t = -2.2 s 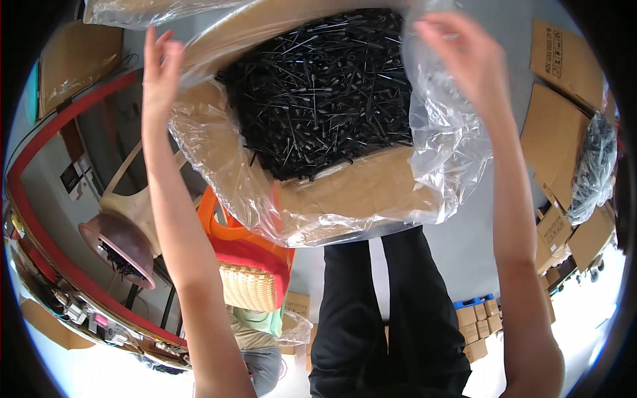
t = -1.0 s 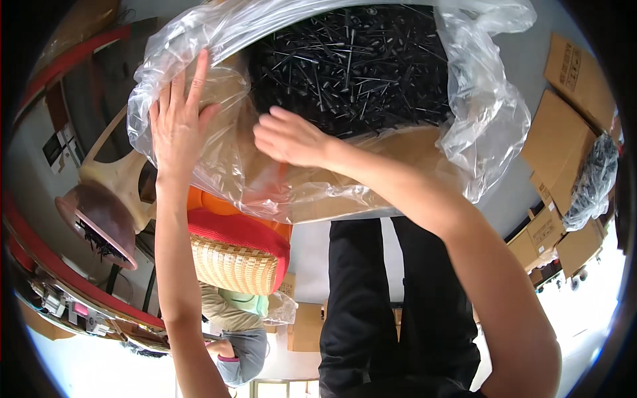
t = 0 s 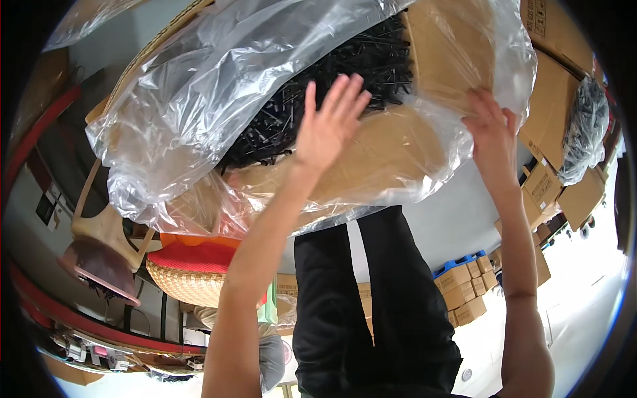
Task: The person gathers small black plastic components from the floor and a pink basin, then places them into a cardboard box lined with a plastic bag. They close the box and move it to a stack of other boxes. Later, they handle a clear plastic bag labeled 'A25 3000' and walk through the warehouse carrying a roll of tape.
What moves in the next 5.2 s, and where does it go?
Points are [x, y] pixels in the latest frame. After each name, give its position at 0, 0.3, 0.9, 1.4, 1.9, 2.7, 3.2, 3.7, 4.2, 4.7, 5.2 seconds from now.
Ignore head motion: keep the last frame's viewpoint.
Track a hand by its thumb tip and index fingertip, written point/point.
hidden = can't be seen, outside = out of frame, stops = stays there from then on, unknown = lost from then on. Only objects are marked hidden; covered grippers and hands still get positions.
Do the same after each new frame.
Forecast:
cardboard box with printed sides: [318, 109] [310, 107] [310, 107] [298, 123] [294, 127] [283, 89] [283, 89] [283, 89] [283, 89] [283, 89] [272, 68]
clear plastic liner bag: [289, 109] [312, 105] [278, 142] [269, 125] [255, 135] [276, 133] [309, 133] [315, 136] [315, 130] [296, 128] [295, 67]
left hand: [349, 118]/[357, 90] [303, 86]/[307, 90] [158, 99]/[153, 76] [200, 212]/[193, 207] [232, 181]/[231, 168] [150, 90]/[127, 53] [234, 219]/[211, 206] [213, 109]/[223, 114] [276, 203]/[250, 174] [184, 202]/[162, 188] [285, 164]/[266, 132]
right hand: [479, 131]/[468, 113] [436, 122]/[431, 103] [256, 145]/[223, 132] [238, 163]/[229, 159] [190, 117]/[191, 113] unknown

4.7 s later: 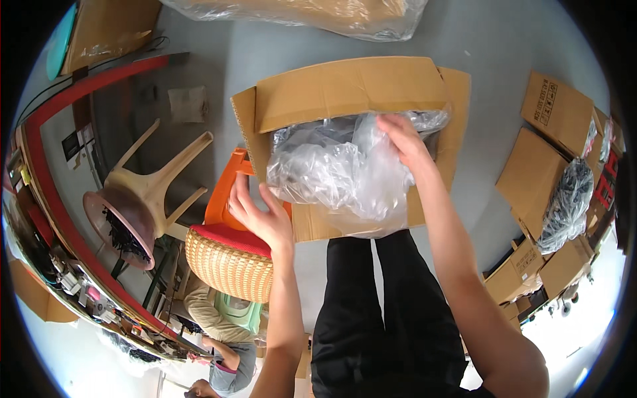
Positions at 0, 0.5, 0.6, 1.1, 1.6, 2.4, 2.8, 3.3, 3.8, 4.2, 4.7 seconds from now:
cardboard box with printed sides: [350, 144] [353, 128] [350, 123] [365, 120] [354, 112] [363, 108] [370, 107] [356, 110] [346, 113] [335, 115] [321, 112]
clear plastic liner bag: [353, 169] [371, 137] [374, 128] [394, 121] [401, 106] [403, 115] [387, 121] [385, 113] [363, 97] [356, 122] [356, 122]
left hand: [274, 191]/[263, 176] [334, 191]/[326, 166] [336, 195]/[328, 165] [357, 164]/[351, 140] [346, 83]/[363, 73] [400, 113]/[409, 84] [389, 108]/[387, 96] [387, 162]/[397, 134] [346, 123]/[350, 102] [319, 102]/[301, 80] [265, 123]/[224, 101]
right hand: [381, 113]/[384, 112] [382, 157]/[371, 141] [428, 158]/[427, 143] [465, 149]/[478, 136] [447, 148]/[461, 130] [392, 151]/[397, 135] [442, 157]/[455, 134] [427, 154]/[438, 129] [384, 127]/[386, 108] [374, 86]/[375, 79] [322, 85]/[279, 78]

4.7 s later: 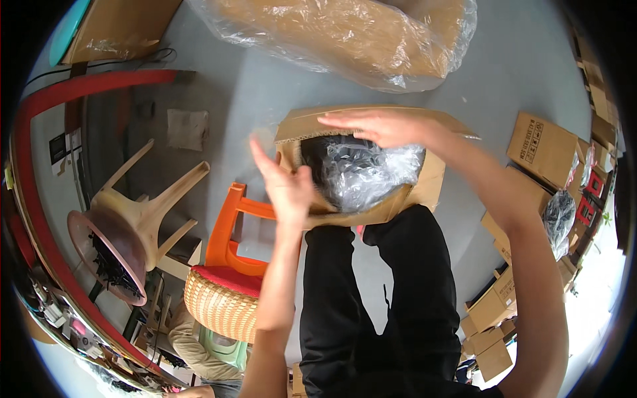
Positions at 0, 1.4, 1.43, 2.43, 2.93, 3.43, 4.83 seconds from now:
cardboard box with printed sides: [363, 164] [360, 164] [360, 164] [362, 161] [360, 162] [366, 158] [416, 174]
clear plastic liner bag: [366, 171] [366, 171] [366, 171] [366, 171] [366, 171] [381, 177] [478, 188]
left hand: [295, 166]/[257, 135] [326, 190]/[323, 153] [316, 186]/[311, 153] [370, 163]/[348, 135] [334, 169]/[328, 161] [394, 189]/[390, 174] [331, 169]/[331, 167]
right hand: [358, 134]/[321, 121] [331, 222]/[332, 220] [326, 211]/[327, 208] [435, 140]/[450, 142] [433, 140]/[447, 142] [432, 141]/[446, 142] [478, 137]/[464, 137]

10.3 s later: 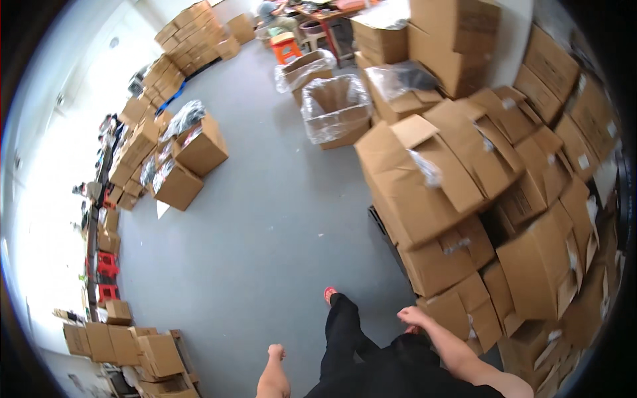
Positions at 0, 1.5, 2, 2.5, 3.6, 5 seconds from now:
round pink basin: hidden [306, 25] [306, 25] [306, 25] [307, 29] [285, 63]
small pile of black plastic components: hidden [304, 23] [304, 23] [304, 23] [309, 31] [285, 56]
right hand: [397, 316]/[398, 317] [192, 25]/[192, 28] [190, 23]/[185, 27] [207, 14]/[203, 15] [315, 34]/[316, 37] [271, 70]/[274, 71]

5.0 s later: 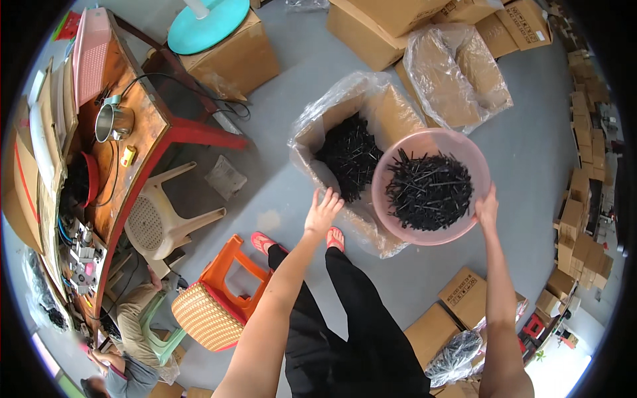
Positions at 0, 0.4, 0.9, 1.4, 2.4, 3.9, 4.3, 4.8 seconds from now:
round pink basin: [431, 186] [426, 188] [382, 213] [155, 258] [145, 249] stops
small pile of black plastic components: [429, 190] [376, 187] hidden hidden hidden hidden hidden hidden
left hand: [332, 212]/[342, 198] [331, 215]/[342, 200] [325, 234]/[312, 228] [174, 294]/[171, 293] [292, 292]/[291, 288] [35, 229]/[37, 220] unknown
right hand: [480, 199]/[493, 180] [411, 151]/[403, 116] [447, 150]/[436, 124] [266, 236]/[271, 224] [385, 209]/[373, 191] [302, 228]/[304, 231] [335, 268]/[334, 271] [245, 247]/[248, 246]

